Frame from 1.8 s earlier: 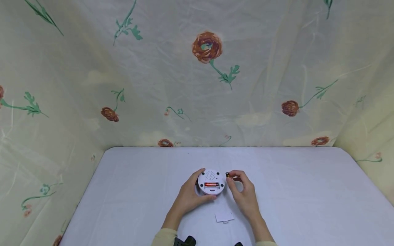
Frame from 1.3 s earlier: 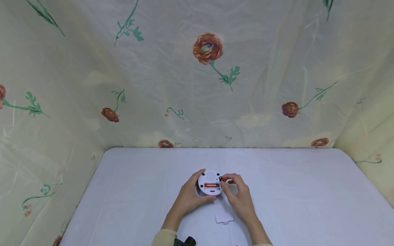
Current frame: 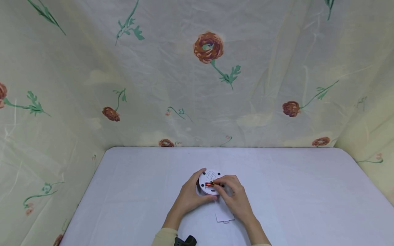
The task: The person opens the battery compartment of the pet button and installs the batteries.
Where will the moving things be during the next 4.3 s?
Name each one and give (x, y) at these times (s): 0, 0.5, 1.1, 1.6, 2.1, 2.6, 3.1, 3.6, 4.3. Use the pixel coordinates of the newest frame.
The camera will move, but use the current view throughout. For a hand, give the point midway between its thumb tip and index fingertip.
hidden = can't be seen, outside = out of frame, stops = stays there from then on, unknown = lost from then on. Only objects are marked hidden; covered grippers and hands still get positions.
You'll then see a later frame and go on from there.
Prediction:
right hand: (220, 180) (218, 182) (220, 180) (220, 171) (218, 172) stops

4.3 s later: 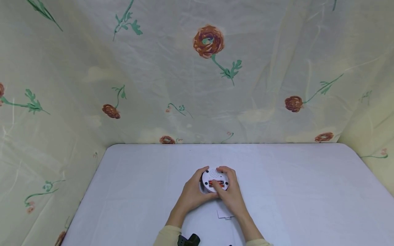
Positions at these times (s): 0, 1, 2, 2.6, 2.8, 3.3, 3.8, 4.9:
white battery cover: (225, 213) (225, 213) (225, 213) (225, 213) (226, 214) (226, 212) (225, 209) (220, 183)
right hand: (221, 171) (234, 170) (231, 189) (229, 203) (230, 207) (230, 208) (229, 204) (225, 181)

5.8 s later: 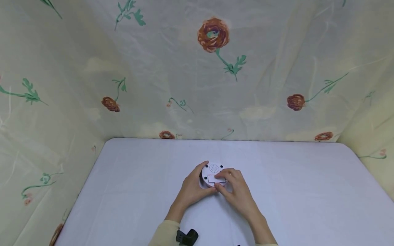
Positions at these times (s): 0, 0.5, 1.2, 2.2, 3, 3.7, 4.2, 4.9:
right hand: (221, 178) (221, 177) (226, 169) (227, 171) (227, 171) (227, 171) (229, 170) (225, 176)

